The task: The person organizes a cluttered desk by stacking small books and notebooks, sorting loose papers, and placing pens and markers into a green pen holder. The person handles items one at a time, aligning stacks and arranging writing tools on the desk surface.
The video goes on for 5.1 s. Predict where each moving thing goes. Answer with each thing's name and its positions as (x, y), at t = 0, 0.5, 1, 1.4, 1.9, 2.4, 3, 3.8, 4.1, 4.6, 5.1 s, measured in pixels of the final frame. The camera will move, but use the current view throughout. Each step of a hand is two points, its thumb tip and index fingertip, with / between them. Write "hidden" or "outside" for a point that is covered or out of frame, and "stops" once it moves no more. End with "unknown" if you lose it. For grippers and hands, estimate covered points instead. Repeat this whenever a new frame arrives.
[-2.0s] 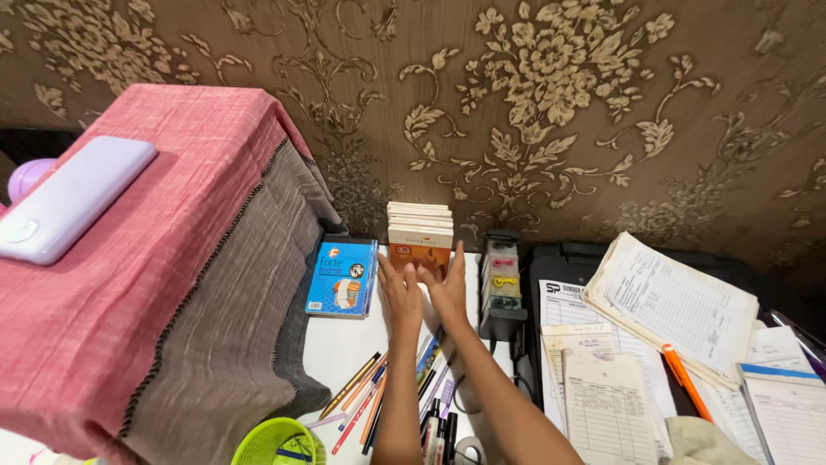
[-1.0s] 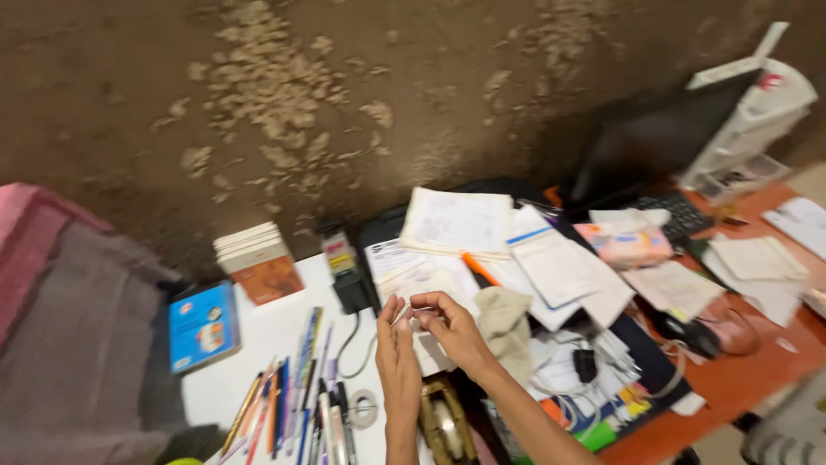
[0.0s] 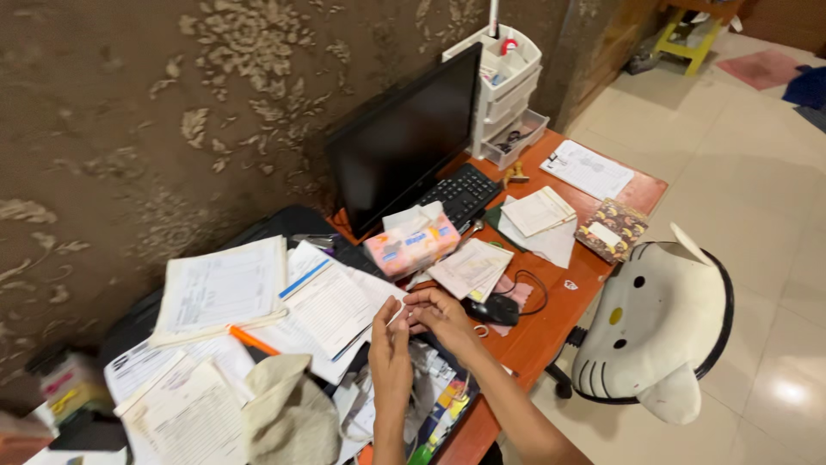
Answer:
bundle of loose receipts: (470, 269) (470, 269) (470, 263) (470, 260) (469, 263) (471, 264) (471, 255) (478, 251) (489, 249) (465, 259) (465, 259)
white coverless receipt pad: (538, 212) (538, 212) (538, 212) (538, 212) (538, 212) (538, 212) (527, 213) (538, 196) (515, 224) (482, 269) (470, 265)
worn orange receipt booklets: hidden hidden hidden hidden hidden hidden hidden hidden (496, 267) (490, 313) (462, 301)
left hand: (401, 319)/(393, 297) (451, 282)/(445, 270) (450, 283)/(447, 275) (442, 281)/(438, 269) (434, 276)/(435, 270) (461, 279)/(460, 276) (505, 256)/(507, 248) (489, 246)/(488, 243) (470, 228)/(468, 222) (466, 270)/(455, 252) (442, 266)/(449, 259)
right hand: (415, 309)/(407, 301) (488, 281)/(487, 269) (489, 280)/(506, 261) (484, 277)/(496, 260) (489, 278)/(492, 269) (518, 257)/(522, 255) (539, 223)/(561, 209) (560, 193)/(566, 184) (532, 204)/(531, 194) (493, 245)/(490, 238) (491, 234)/(474, 229)

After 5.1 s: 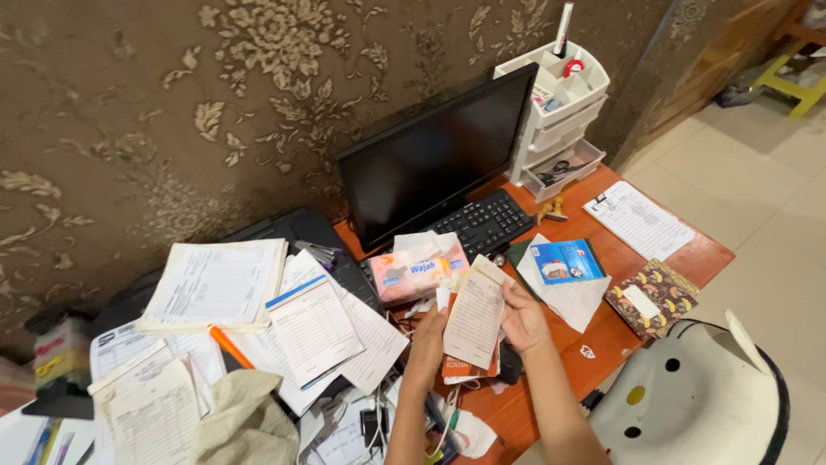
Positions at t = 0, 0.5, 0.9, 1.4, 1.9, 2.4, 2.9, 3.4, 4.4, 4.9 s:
white coverless receipt pad: (476, 313) (438, 317) (369, 324) (329, 320) (304, 342) stops
worn orange receipt booklets: (457, 355) (403, 351) (315, 377) (249, 411) (243, 437) (198, 380) (178, 389) (214, 363) (196, 390) (194, 380)
left hand: (442, 312)/(454, 303) (384, 323)/(395, 321) (273, 367)/(270, 349) (192, 414)/(201, 386) (175, 425)/(201, 391) (178, 422)/(173, 391) (137, 417)/(138, 395) (134, 420)/(147, 395) (159, 423)/(94, 438) (181, 417)/(132, 434)
right hand: (507, 283)/(490, 272) (466, 279)/(454, 270) (386, 278)/(381, 274) (339, 270)/(345, 249) (241, 391)/(232, 369) (254, 379)/(272, 350) (226, 384)/(230, 350) (265, 353)/(269, 343) (245, 343)/(232, 332) (218, 397)/(234, 338)

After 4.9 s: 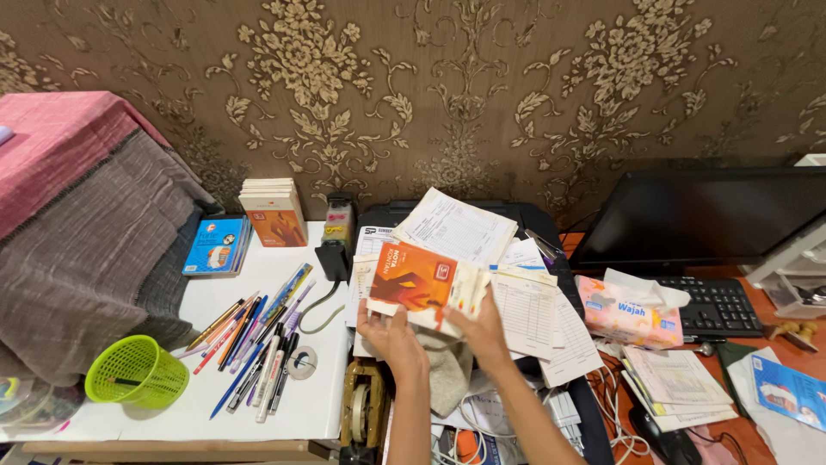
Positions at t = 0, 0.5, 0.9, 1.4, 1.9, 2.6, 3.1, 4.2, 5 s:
stack of orange receipt books: (274, 213) (274, 213) (274, 213) (274, 213) (274, 213) (274, 213) (274, 213) (291, 210) (276, 202)
worn orange receipt booklets: (426, 288) (439, 273) (425, 285) (416, 282) (398, 275) (285, 257) (279, 236) (273, 144) (267, 146)
left hand: (403, 308)/(366, 298) (430, 293)/(379, 257) (410, 292)/(394, 273) (401, 295)/(390, 280) (378, 283)/(371, 270) (272, 266)/(273, 259) (248, 244)/(257, 221) (294, 222)/(275, 183) (283, 211)/(250, 178)
right hand: (445, 309)/(466, 276) (462, 265)/(463, 248) (437, 281)/(445, 249) (434, 293)/(441, 261) (418, 284)/(423, 250) (302, 254)/(301, 226) (301, 232)/(296, 221) (302, 145)/(292, 131) (298, 147)/(282, 132)

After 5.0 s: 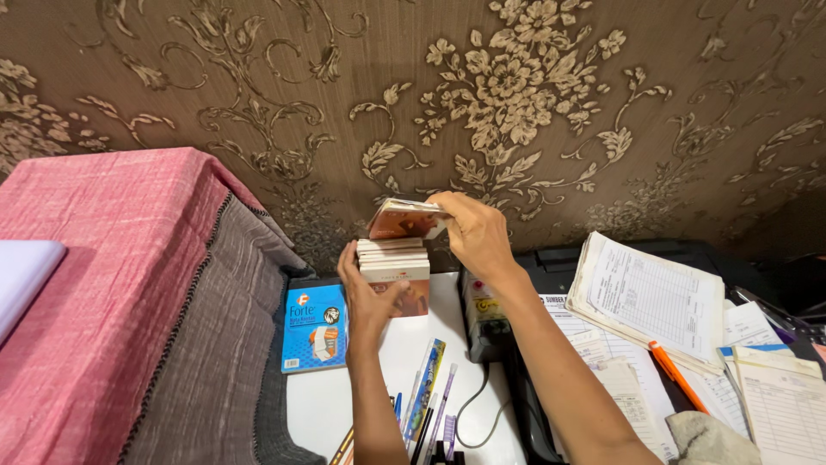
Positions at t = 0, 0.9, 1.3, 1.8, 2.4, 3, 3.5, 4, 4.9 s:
worn orange receipt booklets: (409, 220) (413, 212) (403, 248) (398, 245) (403, 246) (402, 240) (400, 241) hidden hidden
left hand: (408, 287)/(355, 242) (401, 315)/(390, 281) (402, 317)/(367, 266) (398, 297)/(370, 263) (398, 304)/(371, 270) (400, 287)/(368, 264) (406, 291)/(357, 270) (336, 332)/(325, 317) (310, 347)/(282, 363)
right hand: (450, 217)/(433, 201) (464, 210)/(448, 195) (434, 248)/(420, 232) (436, 241)/(430, 243) (427, 301)/(436, 257) (421, 290)/(431, 259) (424, 299)/(440, 260) (413, 324)/(438, 290) (328, 318)/(329, 321)

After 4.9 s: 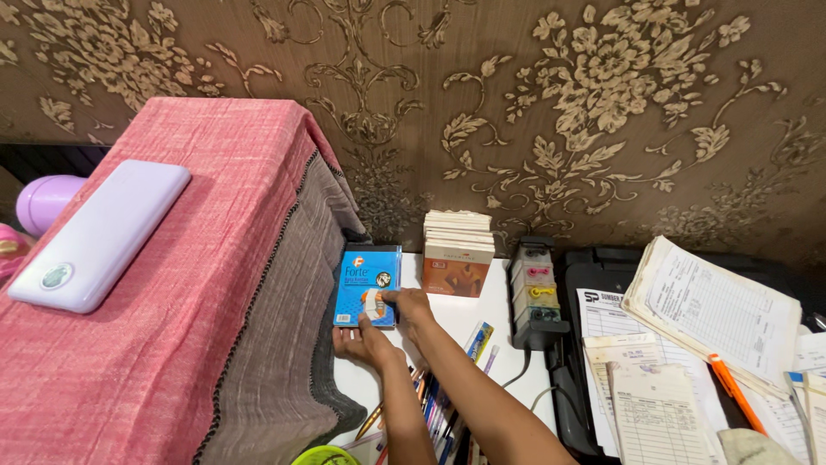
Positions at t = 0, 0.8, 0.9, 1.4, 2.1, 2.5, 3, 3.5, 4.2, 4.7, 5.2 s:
stack of orange receipt books: (458, 256) (458, 256) (458, 256) (458, 256) (458, 256) (458, 256) (464, 256) (466, 255) (475, 258) stops
stack of blue notepads: (368, 287) (371, 287) (370, 287) (380, 288) (380, 266) (391, 263) (393, 258) (394, 260) (394, 260) (392, 257) (389, 254)
left hand: (364, 316)/(336, 326) (377, 328)/(342, 325) (380, 325)/(344, 325) (380, 308)/(345, 279) (379, 281)/(354, 253) (386, 274)/(363, 249) (384, 270)/(357, 249) (444, 296)/(430, 275) (423, 310)/(410, 299) (421, 294)/(394, 280) (423, 301)/(396, 284)
right hand: (383, 291)/(383, 295) (386, 306)/(392, 291) (388, 310)/(393, 291) (418, 321)/(409, 280) (406, 288)/(410, 257) (418, 306)/(426, 280) (457, 285)/(505, 258) (462, 279)/(486, 255) (478, 282)/(496, 261) (472, 287)/(502, 265) (481, 276)/(507, 262)

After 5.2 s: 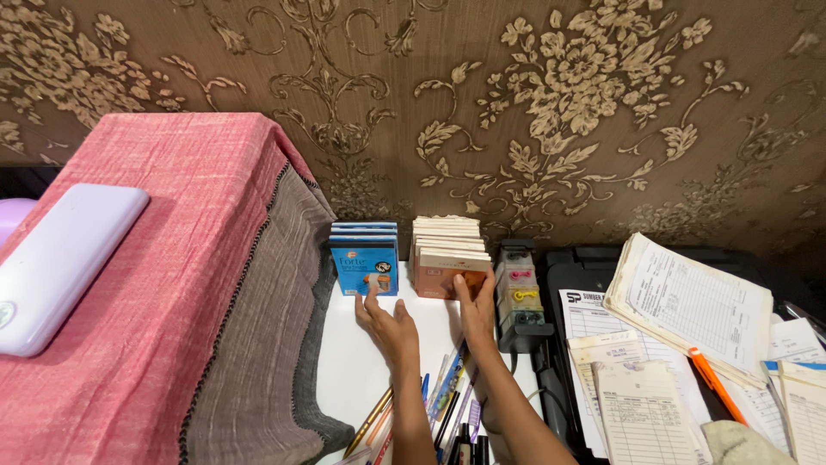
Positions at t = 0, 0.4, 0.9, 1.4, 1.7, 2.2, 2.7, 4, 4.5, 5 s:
left hand: (401, 305)/(373, 289) (404, 305)/(377, 289) (410, 308)/(384, 292) (418, 319)/(399, 301) (443, 346)/(432, 326) (464, 389)/(464, 370) (525, 430)/(528, 412) outside outside outside
right hand: (459, 276)/(484, 260) (463, 279)/(486, 265) (462, 282)/(488, 271) (457, 305)/(481, 289) (451, 345)/(456, 323) (469, 388)/(465, 377) (537, 426)/(528, 413) outside outside outside

